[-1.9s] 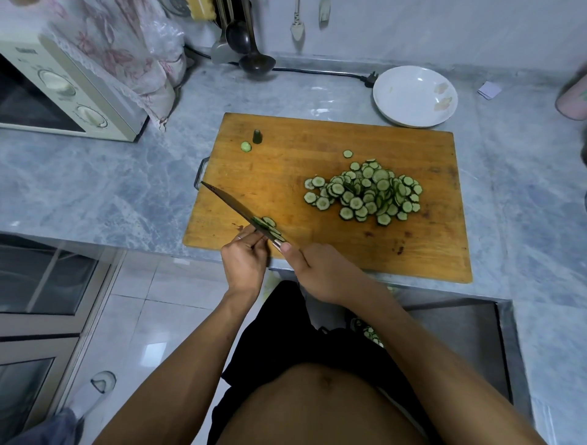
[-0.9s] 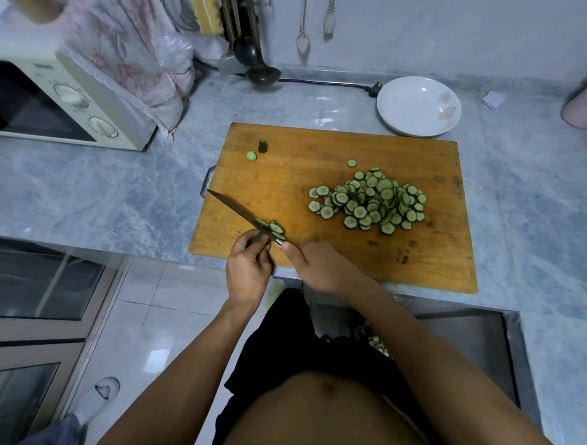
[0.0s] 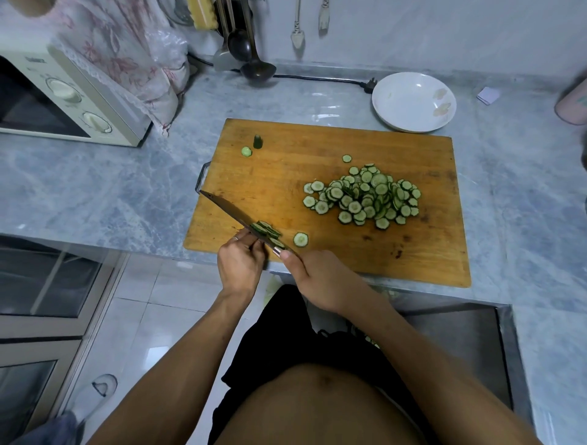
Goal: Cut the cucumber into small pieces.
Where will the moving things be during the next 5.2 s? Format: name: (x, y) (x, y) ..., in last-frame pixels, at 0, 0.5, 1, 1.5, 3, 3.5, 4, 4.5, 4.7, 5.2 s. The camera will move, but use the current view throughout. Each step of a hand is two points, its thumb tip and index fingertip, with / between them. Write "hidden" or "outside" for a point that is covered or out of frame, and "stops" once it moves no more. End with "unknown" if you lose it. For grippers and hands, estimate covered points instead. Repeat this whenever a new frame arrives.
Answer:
kitchen cleaver: (243, 218) (243, 218) (243, 215) (248, 209) (338, 222) (351, 200) (365, 196) (309, 201) (282, 213) (257, 234)
single cucumber slice: (301, 239) (301, 239) (301, 239) (301, 239) (301, 239) (301, 239) (325, 213) hidden hidden hidden
left hand: (254, 245)/(260, 245) (254, 246)/(263, 244) (254, 245)/(260, 242) (254, 238)/(260, 228) (356, 203)/(348, 202) (303, 208)/(310, 203) (321, 218)/(324, 208) (246, 237)/(246, 227) (256, 232)/(250, 222) (254, 245)/(258, 240)
right hand: (280, 251)/(304, 280) (280, 251)/(303, 278) (274, 242)/(296, 277) (278, 236)/(298, 269) (351, 248)/(370, 245) (366, 244)/(379, 260) (379, 244)/(387, 268) (332, 237)/(346, 266) (308, 241)/(329, 269) (288, 264)/(315, 291)

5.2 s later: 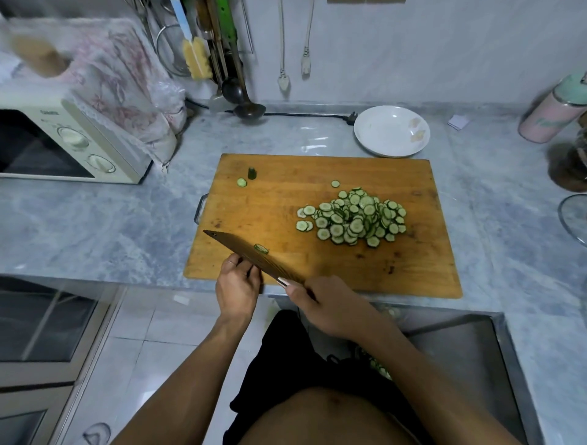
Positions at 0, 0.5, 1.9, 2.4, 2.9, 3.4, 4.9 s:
kitchen cleaver: (255, 257) (250, 253) (248, 243) (251, 245) stops
right hand: (286, 284)/(313, 309) (283, 281)/(309, 306) (279, 263)/(298, 290) (283, 268)/(303, 294) (284, 278)/(306, 305) (280, 272)/(300, 298) (278, 274)/(298, 304)

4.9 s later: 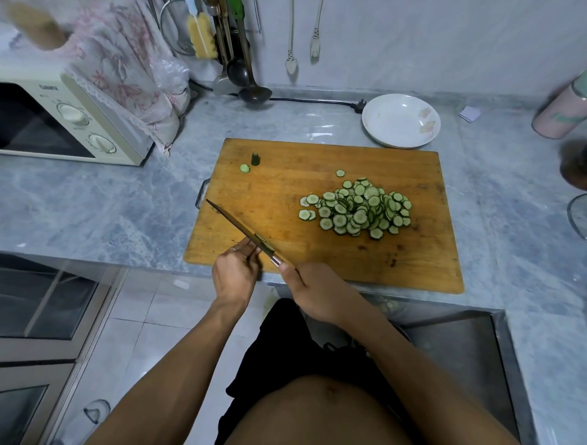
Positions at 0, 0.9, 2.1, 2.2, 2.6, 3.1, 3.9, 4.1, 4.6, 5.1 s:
kitchen cleaver: (249, 235) (249, 225) (243, 229) (244, 229) (246, 235) (247, 237) (269, 216) (271, 216) (267, 211) (269, 205)
cucumber piece: (255, 248) (255, 243) (254, 246) (254, 246) (253, 247) (255, 249) (271, 229) (271, 230) (269, 231) (274, 226)
left hand: (250, 256)/(255, 252) (253, 251)/(255, 242) (251, 257)/(256, 248) (251, 259)/(257, 246) (249, 255)/(253, 245) (249, 256)/(255, 248) (265, 237)/(272, 229) (263, 238)/(273, 230) (265, 240)/(273, 233) (266, 234)/(271, 224)
right hand: (279, 262)/(298, 292) (278, 248)/(295, 279) (272, 252)/(291, 281) (275, 250)/(290, 279) (282, 252)/(297, 283) (284, 258)/(301, 290) (304, 235)/(322, 266) (304, 236)/(323, 268) (299, 231)/(318, 262) (297, 225)/(313, 254)

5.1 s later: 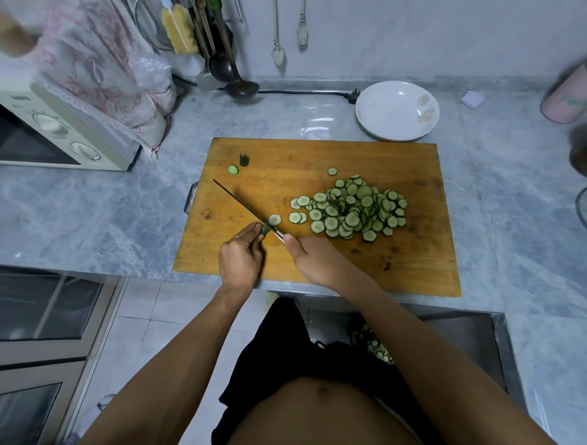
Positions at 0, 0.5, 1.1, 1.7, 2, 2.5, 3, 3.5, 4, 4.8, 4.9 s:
kitchen cleaver: (253, 213) (308, 222) (312, 213) (307, 213) (279, 194) (243, 225) (245, 226) (242, 221) (243, 217) (247, 224) (246, 224)
cucumber piece: (263, 230) hidden hidden hidden (256, 228) (249, 234) (252, 234) (254, 231) (258, 230) (253, 234) (252, 233)
left hand: (255, 239)/(260, 229) (308, 227)/(302, 214) (318, 205)/(318, 189) (290, 175)/(294, 170) (248, 225)/(251, 218) (250, 241)/(255, 236) (250, 243)/(258, 235) (251, 242)/(259, 230) (252, 237)/(259, 229) (250, 240)/(258, 235) (250, 240)/(257, 235)
right hand: (284, 233)/(300, 264) (320, 248)/(341, 243) (326, 237)/(342, 229) (318, 242)/(341, 244) (307, 232)/(329, 254) (274, 254)/(299, 278) (276, 250)/(302, 277) (275, 246)/(298, 275) (279, 235)/(304, 261) (282, 248)/(302, 274) (282, 248)/(303, 275)

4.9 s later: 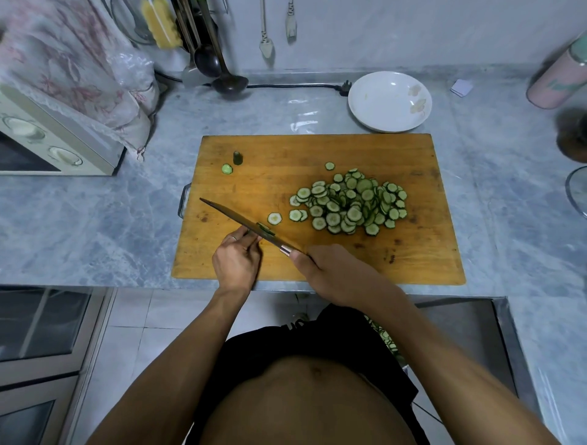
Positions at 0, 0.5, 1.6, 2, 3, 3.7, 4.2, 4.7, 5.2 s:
kitchen cleaver: (252, 227) (253, 225) (248, 218) (250, 226) (247, 219) (244, 223) (265, 209) (318, 218) (326, 219)
left hand: (252, 242)/(259, 236) (253, 241)/(260, 234) (255, 242)/(259, 233) (254, 243)/(258, 237) (249, 244)/(256, 234) (249, 246)/(259, 235) (243, 238)/(247, 226) (315, 217)/(313, 205) (350, 203)/(346, 195)
right hand: (291, 250)/(313, 275) (290, 248)/(311, 276) (281, 243)/(297, 269) (289, 251)/(311, 279) (279, 245)/(296, 273) (277, 250)/(296, 277) (297, 237)/(320, 258) (329, 244)/(351, 237) (337, 244)/(360, 239)

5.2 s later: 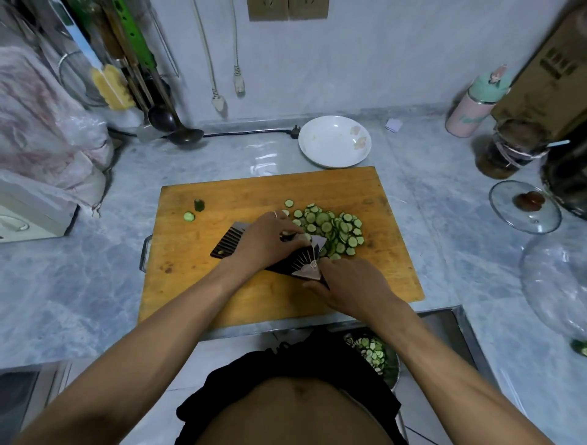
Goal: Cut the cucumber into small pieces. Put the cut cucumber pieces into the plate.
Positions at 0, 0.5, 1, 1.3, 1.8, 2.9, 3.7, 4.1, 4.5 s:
kitchen cleaver: (289, 256) (291, 252) (272, 227) (257, 222) (253, 197) (234, 261) (268, 249) (272, 232) (333, 204)
cucumber piece: hidden hidden (211, 278) (194, 261) (190, 216) stops
pile of cucumber slices: (330, 229) (330, 229) (330, 229) (330, 229) (330, 229) (309, 235) (316, 234) (310, 234) (304, 231)
left hand: (309, 238)/(304, 230) (276, 228)/(281, 221) (223, 275)/(209, 263) (207, 258)/(196, 250) (201, 219)/(195, 215) (207, 279)/(203, 267) (225, 268)/(223, 255) (236, 258)/(234, 248) (289, 221)/(267, 210)
right hand: (301, 279)/(323, 270) (306, 276)/(329, 275) (297, 261)/(316, 282) (284, 252)/(304, 275) (277, 223)/(301, 250) (264, 268)/(269, 302) (296, 261)/(304, 295) (305, 254)/(313, 287) (357, 231)/(354, 261)

